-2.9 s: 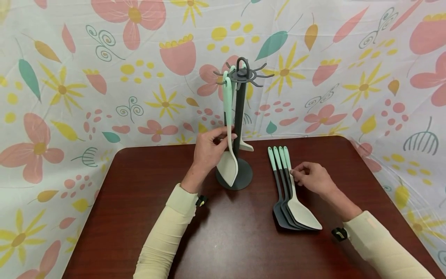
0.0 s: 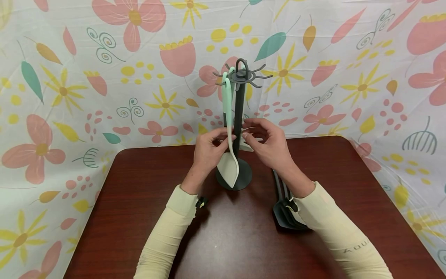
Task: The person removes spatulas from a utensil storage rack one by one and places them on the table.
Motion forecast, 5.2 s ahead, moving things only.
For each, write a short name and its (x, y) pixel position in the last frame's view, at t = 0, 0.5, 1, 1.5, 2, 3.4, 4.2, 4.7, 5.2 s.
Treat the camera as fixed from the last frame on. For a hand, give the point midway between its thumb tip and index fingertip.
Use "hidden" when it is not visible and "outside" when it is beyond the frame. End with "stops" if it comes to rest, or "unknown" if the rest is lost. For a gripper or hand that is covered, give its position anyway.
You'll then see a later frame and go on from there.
white spatula with mint handle: (229, 141) (229, 141) (229, 141) (228, 137) (229, 135) (229, 135) (224, 138) (219, 141) (214, 145)
left hand: (242, 134) (241, 134) (240, 135) (232, 137) (239, 137) (239, 139) (234, 141) (230, 144) (225, 148)
right hand: (251, 128) (245, 126) stops

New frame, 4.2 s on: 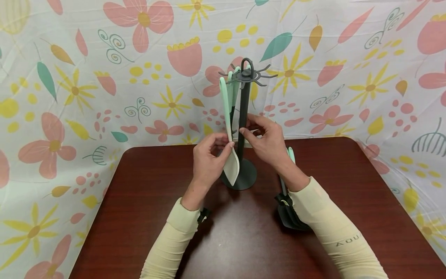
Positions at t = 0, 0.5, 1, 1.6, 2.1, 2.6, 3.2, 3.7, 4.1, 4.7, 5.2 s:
white spatula with mint handle: (229, 137) (224, 141) (219, 144) (212, 152) (206, 160) (205, 169) (201, 181) (200, 186) stops
left hand: (239, 141) (234, 143) (229, 147) (222, 154) (215, 160) (213, 167) (210, 178) (209, 183) stops

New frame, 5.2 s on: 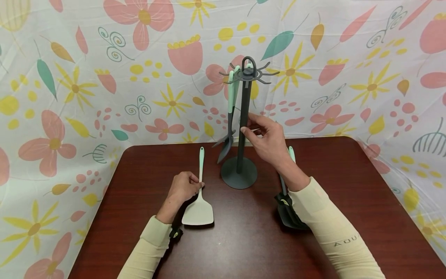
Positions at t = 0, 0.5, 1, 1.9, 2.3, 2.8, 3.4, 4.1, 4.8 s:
left hand: (209, 184) (208, 183) (208, 177) (224, 148) (230, 139) (235, 134) stops

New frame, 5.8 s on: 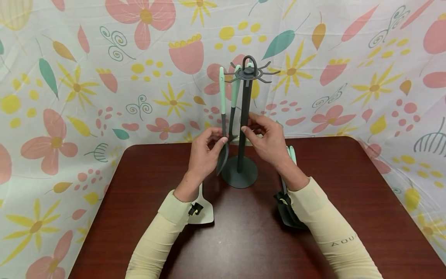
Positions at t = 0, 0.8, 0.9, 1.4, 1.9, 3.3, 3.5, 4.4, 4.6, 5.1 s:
gray spatula with mint handle: (224, 124) (216, 128) (215, 129) (211, 133) (207, 141) (198, 169) (197, 171) (194, 181) stops
left hand: (233, 135) (227, 138) (226, 139) (221, 144) (216, 149) (205, 170) (204, 173) (202, 180) stops

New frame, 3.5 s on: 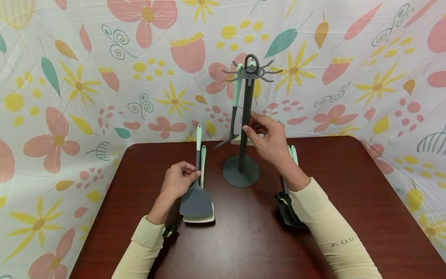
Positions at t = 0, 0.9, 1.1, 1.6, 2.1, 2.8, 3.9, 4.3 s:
gray spatula with mint handle: (198, 170) (195, 180) (195, 180) (196, 182) stops
left hand: (205, 172) (203, 179) (203, 180) (204, 182) (204, 183) (203, 184) (208, 164) (213, 157)

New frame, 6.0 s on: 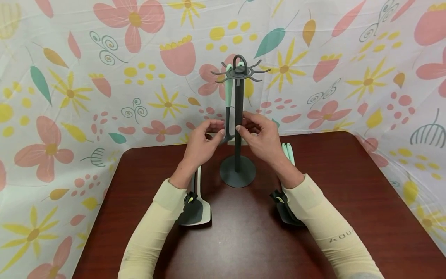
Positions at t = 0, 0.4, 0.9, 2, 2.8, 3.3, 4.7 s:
gray spatula with mint handle: (228, 113) (228, 113) (228, 112) (223, 110) (214, 113) (206, 120) (190, 143)
left hand: (232, 127) (235, 124) (237, 120) (233, 119) (224, 120) (216, 126) (198, 144)

